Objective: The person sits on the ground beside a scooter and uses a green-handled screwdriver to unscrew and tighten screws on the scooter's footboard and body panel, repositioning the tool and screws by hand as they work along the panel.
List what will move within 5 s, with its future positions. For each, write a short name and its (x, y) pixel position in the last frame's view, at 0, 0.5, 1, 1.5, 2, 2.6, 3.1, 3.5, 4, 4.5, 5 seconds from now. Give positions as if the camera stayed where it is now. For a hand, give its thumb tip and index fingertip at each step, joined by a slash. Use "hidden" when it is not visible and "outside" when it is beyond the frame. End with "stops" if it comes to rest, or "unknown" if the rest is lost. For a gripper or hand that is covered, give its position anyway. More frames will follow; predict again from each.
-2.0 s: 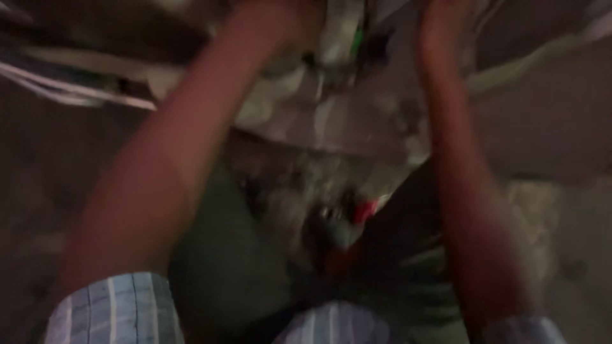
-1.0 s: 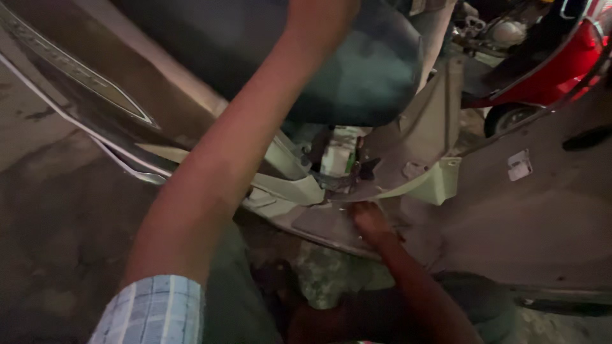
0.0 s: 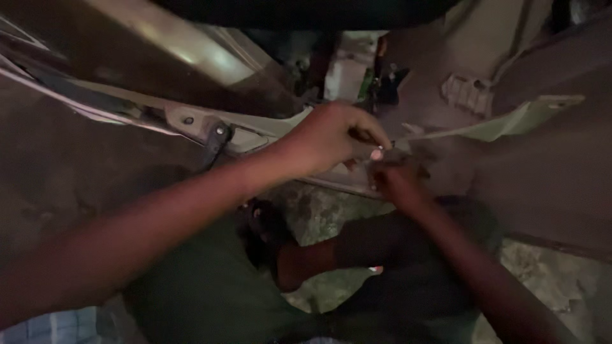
small silver screw: hidden (430, 162) (420, 169) (422, 174) (422, 172) (423, 170) (385, 167) (359, 162) (374, 171) (387, 179) (406, 187)
small square metal nut: (381, 148) (408, 152) (414, 160) (416, 164) (422, 163) (419, 163) (380, 158) hidden hidden hidden hidden
left hand: (378, 154)/(385, 144) (402, 159)/(418, 149) (407, 168)/(418, 152) (406, 173)/(417, 159) (411, 171)/(422, 156) (406, 174)/(421, 156) (377, 171)/(379, 155) (357, 103)/(359, 93) (351, 86)/(353, 76) (358, 83)/(365, 70) (370, 80)/(367, 74)
right hand: (378, 182)/(376, 177) (436, 175)/(444, 161) (426, 176)/(432, 163) (429, 203)/(448, 186) (426, 191)/(437, 174) (422, 183)/(437, 168) (387, 182)/(396, 161) (360, 173)/(360, 154) (370, 177)/(372, 166) (384, 187)/(385, 175) (401, 190)/(402, 180)

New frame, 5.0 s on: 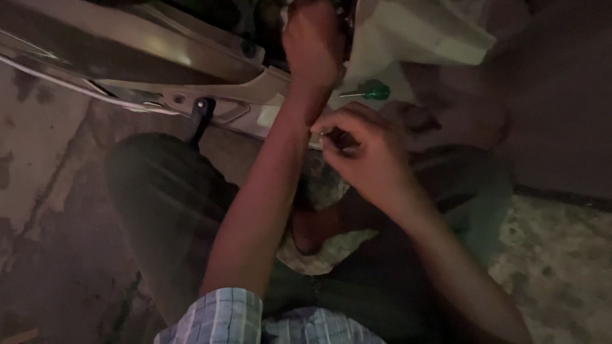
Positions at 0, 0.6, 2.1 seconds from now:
small silver screw: (324, 135) (344, 134) (337, 124)
left hand: (331, 22)/(326, 15) (324, 24)/(320, 13) (349, 53)/(335, 16)
right hand: (321, 139)/(317, 127) (342, 141)/(338, 128) (338, 131)/(336, 116)

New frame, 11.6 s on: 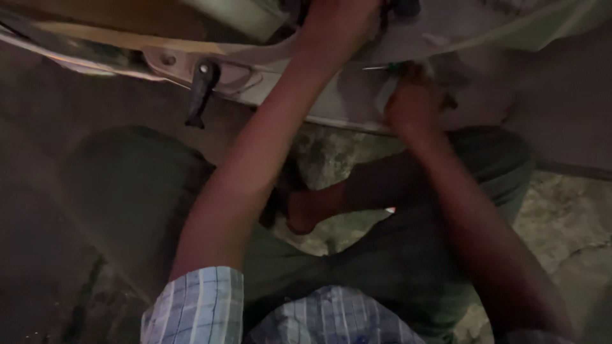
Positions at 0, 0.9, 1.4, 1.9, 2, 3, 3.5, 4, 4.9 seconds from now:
green-handled screwdriver: (392, 68) (433, 61) (459, 57) (442, 2) outside outside outside outside hidden
right hand: (390, 95)/(409, 56) outside (438, 52)/(467, 67) (429, 23)/(447, 9) (437, 7)/outside (426, 1)/outside (430, 4)/outside (425, 5)/outside unknown

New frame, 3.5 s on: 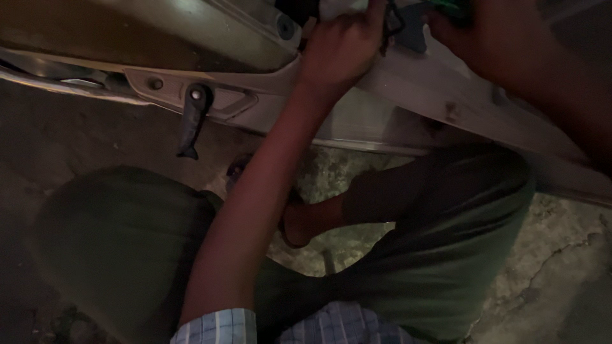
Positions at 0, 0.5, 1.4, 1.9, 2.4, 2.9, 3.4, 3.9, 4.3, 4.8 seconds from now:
green-handled screwdriver: (444, 7) (442, 11) hidden hidden hidden (426, 0) hidden hidden hidden outside
left hand: (370, 24)/outside (368, 24)/outside (361, 10)/outside (364, 8)/outside (383, 6)/outside (380, 7)/outside (395, 5)/outside (373, 26)/outside (414, 16)/outside (395, 24)/outside

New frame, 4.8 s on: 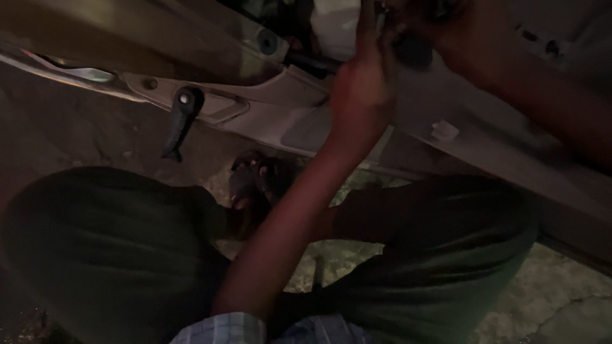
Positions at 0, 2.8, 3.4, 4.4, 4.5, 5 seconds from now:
white and green scooter battery: (339, 25) (340, 32) (348, 14) stops
left hand: (389, 45)/outside (391, 31)/(367, 20) (403, 19)/(364, 3) (398, 21)/(362, 3) (401, 20)/(366, 4) (402, 23)/(362, 1)
right hand: (415, 24)/(414, 12) (449, 17)/(450, 25) (436, 15)/outside outside/(445, 1) (443, 5)/outside (439, 14)/(445, 3)

